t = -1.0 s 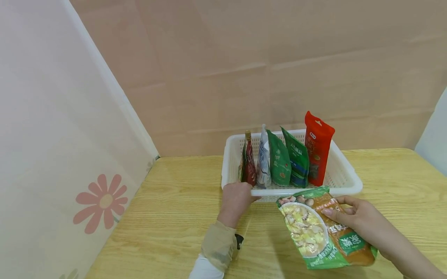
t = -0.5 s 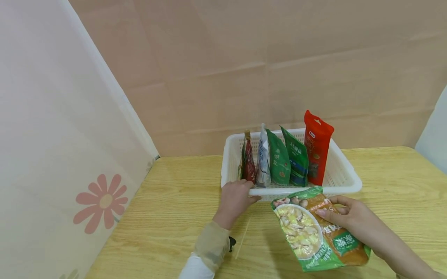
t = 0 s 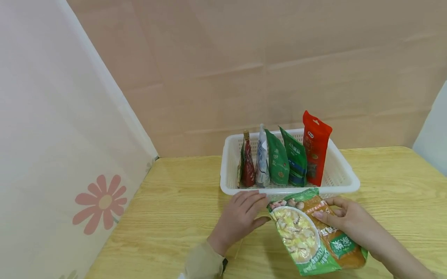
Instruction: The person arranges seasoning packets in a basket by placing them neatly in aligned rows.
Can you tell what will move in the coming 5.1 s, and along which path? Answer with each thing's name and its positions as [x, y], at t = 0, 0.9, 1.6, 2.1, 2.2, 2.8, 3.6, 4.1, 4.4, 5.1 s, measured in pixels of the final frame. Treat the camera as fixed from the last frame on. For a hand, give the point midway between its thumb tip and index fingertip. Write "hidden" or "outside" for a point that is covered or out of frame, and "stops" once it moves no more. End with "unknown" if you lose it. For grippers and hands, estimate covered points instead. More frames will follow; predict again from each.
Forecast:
green and orange soup seasoning packet: [316, 232] [311, 248] [309, 246] [304, 244] [301, 242] [290, 236] [272, 204] [254, 182] [244, 176] [213, 153]
left hand: [273, 210] [290, 222] [287, 222] [282, 221] [279, 219] [267, 211] [259, 202] [248, 194] [244, 187] [221, 165]
right hand: [323, 212] [315, 223] [312, 220] [313, 217] [316, 210] [308, 191] [310, 194] stops

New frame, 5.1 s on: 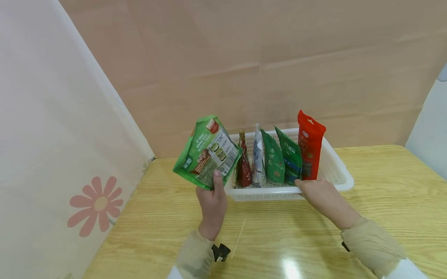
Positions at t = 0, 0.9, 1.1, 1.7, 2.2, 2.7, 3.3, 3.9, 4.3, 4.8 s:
green and orange soup seasoning packet: [209, 153] [214, 144] [218, 143] [228, 144] [233, 147] [228, 146] [234, 152] [236, 154] stops
left hand: [216, 166] [223, 156] [226, 156] [232, 159] [235, 162] [232, 154] [237, 164] stops

